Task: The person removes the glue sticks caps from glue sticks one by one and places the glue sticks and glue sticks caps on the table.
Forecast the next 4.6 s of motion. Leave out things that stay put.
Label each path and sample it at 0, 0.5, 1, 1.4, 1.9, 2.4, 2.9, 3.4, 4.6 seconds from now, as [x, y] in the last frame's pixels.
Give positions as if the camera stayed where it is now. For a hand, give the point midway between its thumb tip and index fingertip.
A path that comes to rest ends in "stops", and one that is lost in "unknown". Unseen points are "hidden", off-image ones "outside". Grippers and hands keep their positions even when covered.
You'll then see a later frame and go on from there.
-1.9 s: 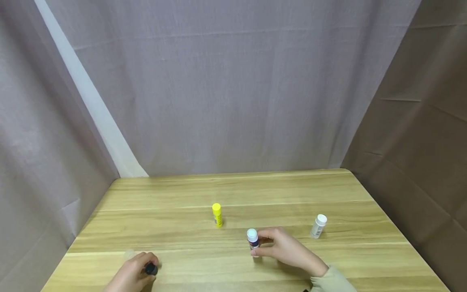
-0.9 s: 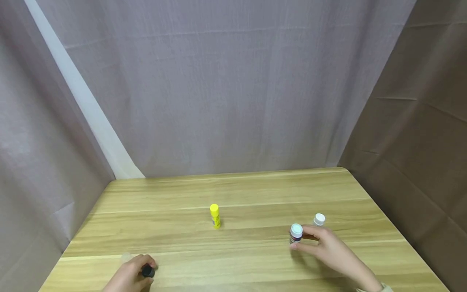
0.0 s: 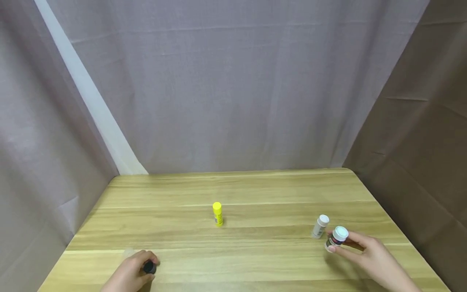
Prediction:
black-labelled glue stick: [336, 238] [336, 247] [331, 248] [331, 250] [331, 250] [333, 251] [333, 252] [333, 252] hidden
left hand: [165, 270] [166, 270] [166, 270] [166, 270] [166, 270] [164, 268] [166, 266] [161, 247] [205, 211]
right hand: [336, 242] [336, 248] [331, 249] [332, 250] [330, 249] [332, 251] [335, 250] [346, 242] [267, 199]

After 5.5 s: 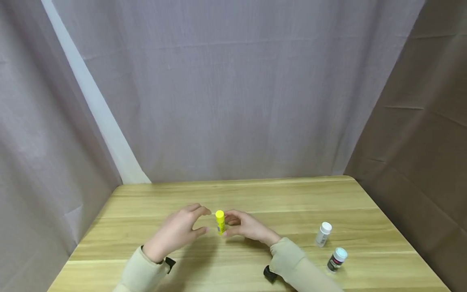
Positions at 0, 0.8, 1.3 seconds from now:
yellow glue stick: [220, 225] [221, 225] [228, 198]
yellow glue stick cap: [220, 215] [220, 215] [230, 186]
right hand: [230, 222] [225, 226] [232, 198]

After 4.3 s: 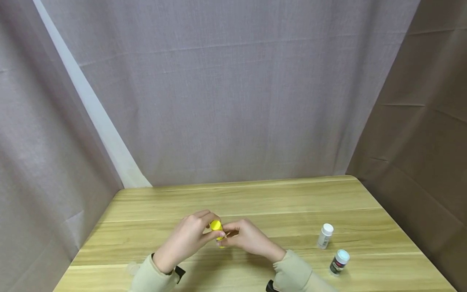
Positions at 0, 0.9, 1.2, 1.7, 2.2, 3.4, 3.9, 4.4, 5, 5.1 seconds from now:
yellow glue stick: [220, 236] [219, 237] [219, 237] [218, 243] [218, 242] [214, 230] [214, 232] [213, 231] stops
yellow glue stick cap: [216, 225] [216, 226] [214, 225] [214, 231] [214, 230] [211, 217] [208, 220] [206, 218] [203, 215] [203, 214]
left hand: [229, 230] [229, 231] [229, 229] [230, 233] [230, 236] [226, 218] [223, 220] [222, 218] stops
right hand: [224, 239] [223, 240] [223, 239] [223, 245] [223, 245] [217, 228] [218, 232] [216, 230] stops

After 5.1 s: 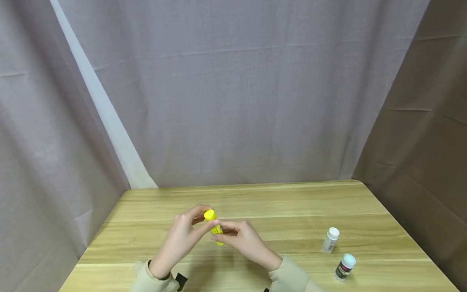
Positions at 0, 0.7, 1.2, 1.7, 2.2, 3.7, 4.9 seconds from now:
yellow glue stick cap: [209, 215] [213, 217] [212, 214] [214, 216] [212, 224] [215, 219] [214, 218]
right hand: [220, 228] [221, 235] [220, 232] [220, 234] [221, 242] [222, 232] [221, 233]

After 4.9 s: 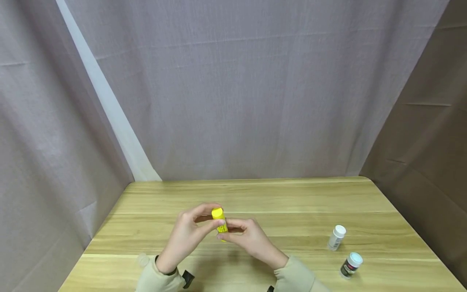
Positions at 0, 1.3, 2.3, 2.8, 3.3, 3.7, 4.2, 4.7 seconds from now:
yellow glue stick cap: [217, 213] [216, 211] [219, 211] [219, 209] [219, 209] [216, 207] [192, 192] [173, 194]
left hand: [231, 215] [230, 212] [232, 212] [230, 211] [230, 211] [226, 207] [203, 191] [186, 191]

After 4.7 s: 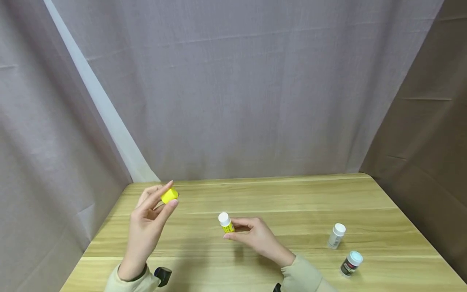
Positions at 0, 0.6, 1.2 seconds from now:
yellow glue stick cap: [169, 195] [133, 205] hidden
left hand: [183, 193] [145, 204] unknown

